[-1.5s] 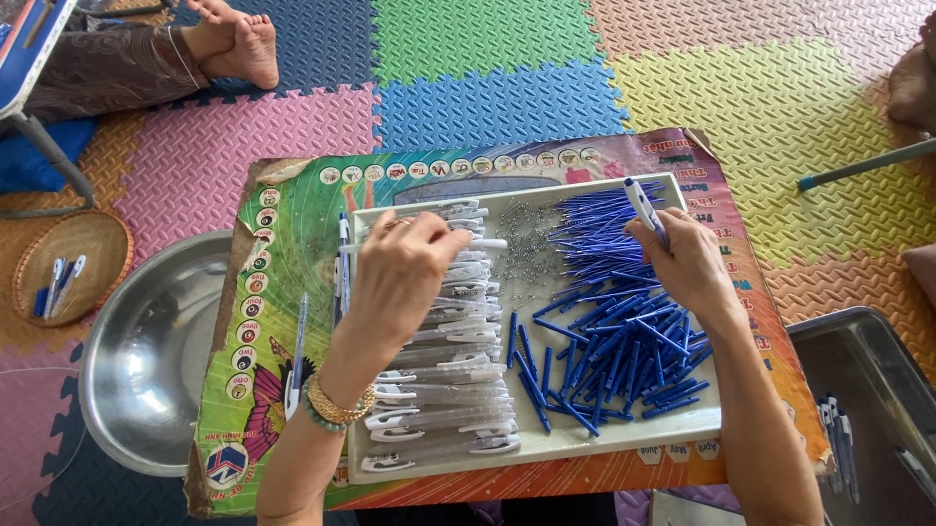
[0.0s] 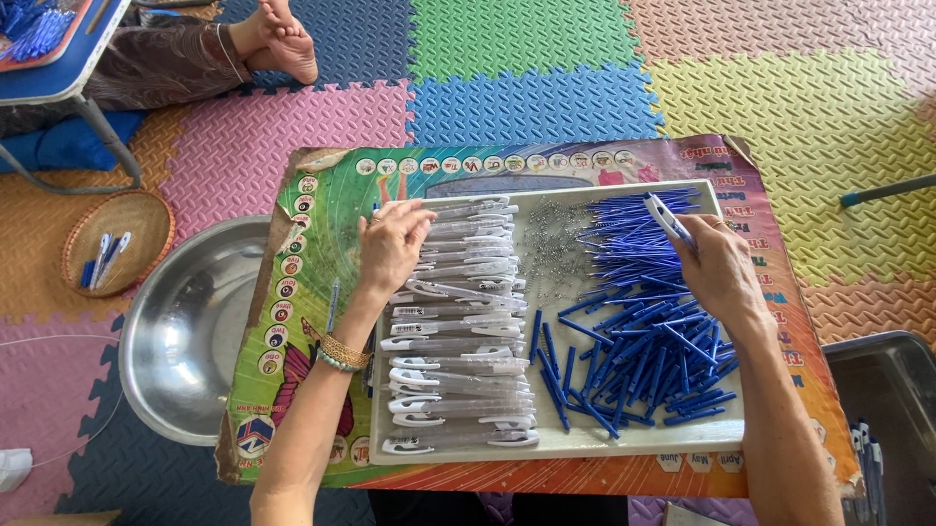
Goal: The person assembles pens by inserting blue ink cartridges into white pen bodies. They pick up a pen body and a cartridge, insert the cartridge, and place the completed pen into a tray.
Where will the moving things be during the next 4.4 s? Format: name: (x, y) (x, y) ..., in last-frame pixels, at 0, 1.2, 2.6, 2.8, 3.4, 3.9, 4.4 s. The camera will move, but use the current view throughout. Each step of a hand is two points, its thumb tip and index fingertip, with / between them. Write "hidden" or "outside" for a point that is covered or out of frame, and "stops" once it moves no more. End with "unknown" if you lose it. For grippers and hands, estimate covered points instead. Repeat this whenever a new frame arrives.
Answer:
white and clear pen with blue button: (673, 225) (651, 226) (626, 342) (598, 332) (749, 298) (737, 301) (744, 303)
white and clear pen body: (331, 314) (323, 332) (574, 363) (637, 319) (602, 268) (592, 272) (611, 285)
left hand: (428, 221)/(436, 216) (320, 328)/(313, 309) (525, 344)/(561, 286) (556, 330)/(593, 281) (579, 273)/(598, 231) (581, 281)/(598, 226) (588, 293)/(604, 239)
right hand: (674, 238)/(666, 223) (659, 235)/(651, 219) (584, 321)/(579, 307) (592, 305)/(573, 281) (604, 266)/(620, 258) (603, 270)/(613, 260) (602, 272)/(619, 269)

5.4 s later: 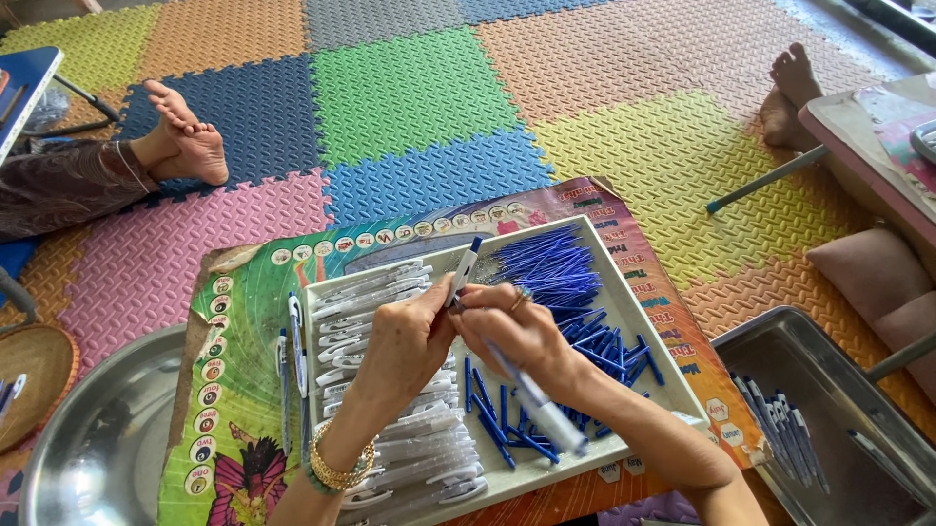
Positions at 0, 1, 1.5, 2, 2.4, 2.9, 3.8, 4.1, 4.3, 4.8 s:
white and clear pen with blue button: (524, 383) (611, 382) (550, 319) (584, 307) (523, 306) (571, 265) (585, 250) (583, 248) (577, 249) (569, 252)
white and clear pen body: (452, 295) (433, 346) (397, 348) (422, 349) (412, 351) (366, 322) (429, 316) (388, 285) (354, 256) (354, 294)
blue plastic pen plunger: (475, 245) (520, 324) (504, 344) hidden hidden hidden hidden hidden hidden hidden
left hand: (453, 308)/(458, 279) (458, 357)/(463, 329) (431, 354)/(427, 325) (471, 336)/(468, 342) (483, 328)/(462, 333) (404, 313)/(413, 311) (480, 321)/(464, 295) (420, 277)/(416, 267) (379, 256)/(378, 238) (339, 279)/(316, 274)
right hand: (462, 320)/(464, 326) (565, 302)/(547, 327) (563, 311)/(547, 312) (539, 310)/(521, 315) (491, 328)/(481, 347) (535, 281)/(525, 287) (576, 265)/(584, 273) (587, 255)/(583, 247) (581, 259)/(576, 250) (575, 264)/(568, 256)

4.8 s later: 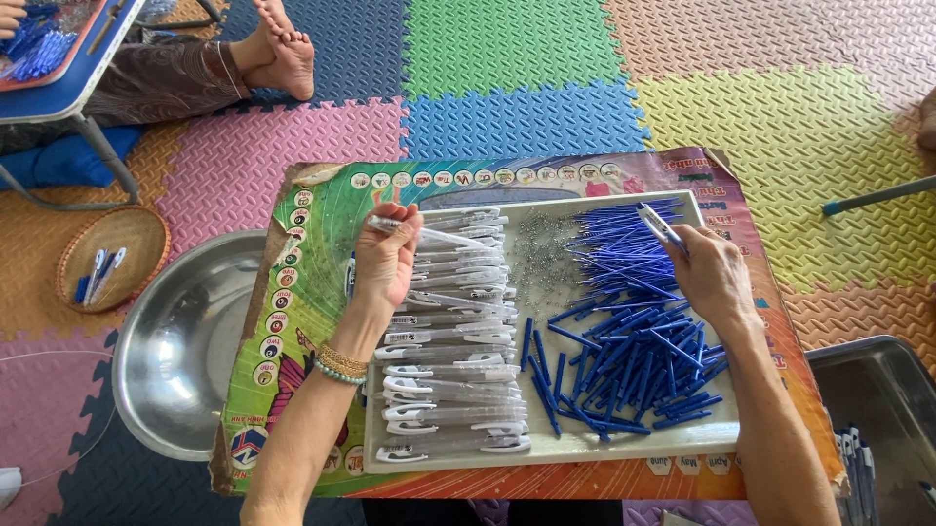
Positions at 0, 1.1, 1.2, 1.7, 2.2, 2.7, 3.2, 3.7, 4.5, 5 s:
white and clear pen with blue button: (663, 231) (662, 239) (661, 240) (693, 235) (661, 280) (662, 298) (655, 304) (621, 341) (624, 274) (633, 245)
white and clear pen body: (351, 278) (351, 278) (328, 320) (279, 285) (486, 285) (520, 287) (526, 297) (567, 306) (561, 338) (627, 331)
blue plastic pen plunger: hidden hidden hidden (314, 208) (522, 203) (549, 215) (543, 225) (531, 242) (572, 291) (591, 296)
left hand: (416, 215)/(395, 206) (366, 254)/(360, 239) (358, 270)/(345, 254) (318, 243)/(308, 207) (500, 256)/(512, 227) (528, 289)/(535, 245) (532, 302)/(540, 255) (529, 316)/(526, 274) (530, 357)/(552, 307) (524, 361)/(547, 308)
right hand: (667, 245)/(661, 234) (663, 251)/(658, 246) (661, 251)/(656, 251) (668, 228)/(651, 239) (569, 279)/(574, 271) (560, 283)/(573, 269) (551, 288)/(564, 282) (539, 303)/(552, 310) (574, 295)/(550, 281) (600, 271)/(590, 292)

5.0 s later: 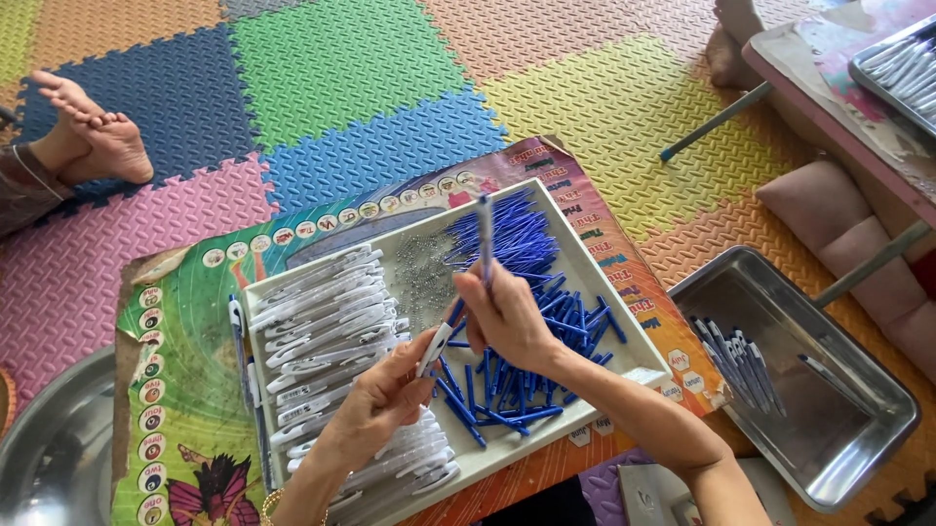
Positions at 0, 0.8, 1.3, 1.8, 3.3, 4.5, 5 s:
white and clear pen with blue button: (486, 248) (541, 292) (466, 252) (515, 226) (533, 224) (585, 208) (504, 281)
white and clear pen body: (427, 362) (400, 368) (388, 292) (325, 294) (317, 303) hidden hidden
white and clear pen body: (240, 352) (240, 352) (240, 352) (240, 352) (240, 352) (219, 305) (405, 336)
blue plastic pen plunger: (231, 298) (231, 298) (231, 298) (231, 298) (231, 298) (162, 244) (381, 276)
left hand: (428, 389)/(436, 330) (410, 381)/(423, 334) (428, 292)/(429, 303) (338, 288)/(358, 297) (352, 313)/(362, 294) (238, 321)/(220, 286) (409, 348)/(402, 300)
right hand: (463, 282)/(464, 304) (544, 315)/(543, 303) (455, 270)/(432, 279) (498, 259)/(489, 248) (530, 242)/(519, 236) (566, 211)/(532, 227) (416, 318)/(422, 304)

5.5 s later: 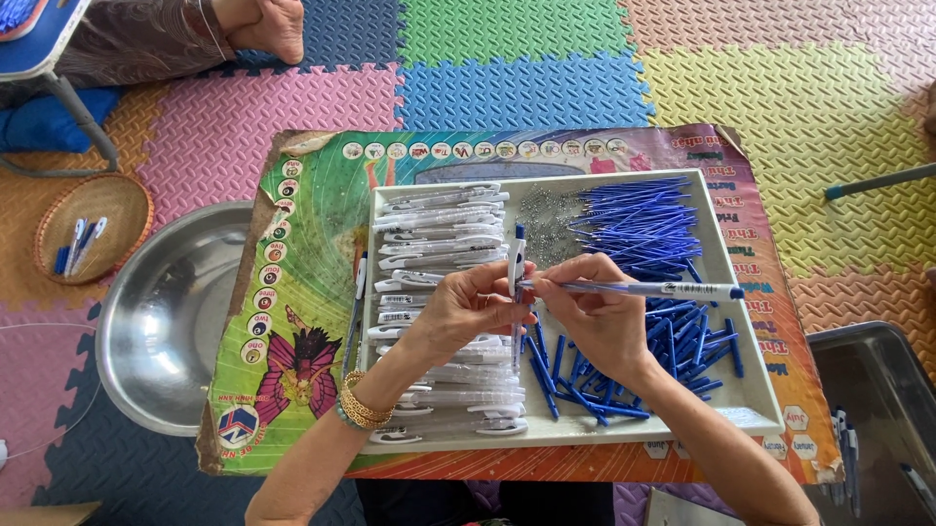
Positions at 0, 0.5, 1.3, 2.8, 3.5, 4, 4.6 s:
white and clear pen with blue button: (636, 289) (632, 294) (637, 290) (570, 268) (658, 250) (621, 250) (639, 229)
white and clear pen body: (518, 297) (516, 301) (512, 309) (504, 355) (496, 358) (497, 290) (464, 224)
blue plastic pen plunger: (521, 232) (518, 233) (524, 237) (555, 304) hidden hidden hidden
left hand: (529, 316)/(533, 262) (531, 318)/(532, 269) (525, 321)/(531, 279) (521, 360)/(544, 310) (511, 364)/(538, 314) (525, 289)/(545, 290) (478, 230)/(494, 239)
right hand: (535, 284)/(545, 277) (532, 288)/(540, 283) (547, 280)/(547, 300) (560, 287)/(578, 311) (646, 281)/(667, 318) (592, 273)/(564, 276) (605, 262)/(594, 256)

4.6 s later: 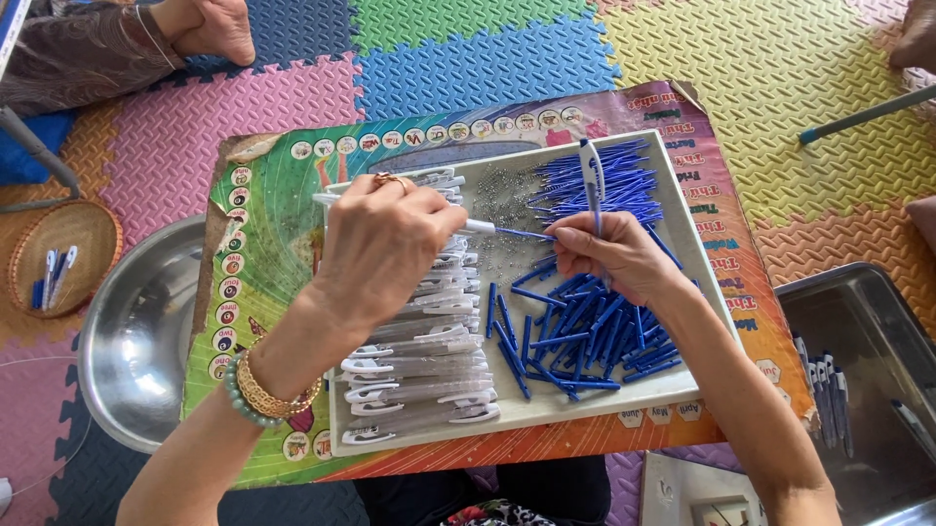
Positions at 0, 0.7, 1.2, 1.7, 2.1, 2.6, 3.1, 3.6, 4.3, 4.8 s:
white and clear pen with blue button: (595, 197) (624, 195) (621, 200) (622, 198) (621, 198) (614, 206) (655, 190) (652, 193) (669, 189) (735, 205)
white and clear pen body: (407, 213) (341, 140) (374, 185) (382, 191) (396, 187) hidden hidden hidden hidden hidden
white and clear pen with blue button: (286, 334) (286, 334) (286, 334) (286, 334) (286, 334) (286, 334) (286, 334) (286, 334) (272, 313) (223, 330)
thin blue ink cartridge: (526, 234) (549, 224) (547, 229) (547, 227) (545, 230) (547, 237) (596, 214) hidden hidden hidden
left hand: (425, 218)/(442, 225) (365, 148)/(325, 100) (371, 169)/(348, 161) (380, 188)/(360, 180) (379, 183)/(375, 171) (439, 200)/(439, 178) (514, 234)/(517, 231) (350, 215)/(350, 187) (306, 294)/(316, 278) (384, 245)/(383, 190)
right hand: (565, 235)/(554, 230) (590, 227)/(581, 220) (589, 229)/(579, 222) (589, 230)/(579, 223) (587, 231)/(578, 224) (586, 238)/(578, 230) (632, 211)/(627, 204) (642, 209)/(651, 210) (647, 203)/(647, 197) (675, 184)/(645, 222)

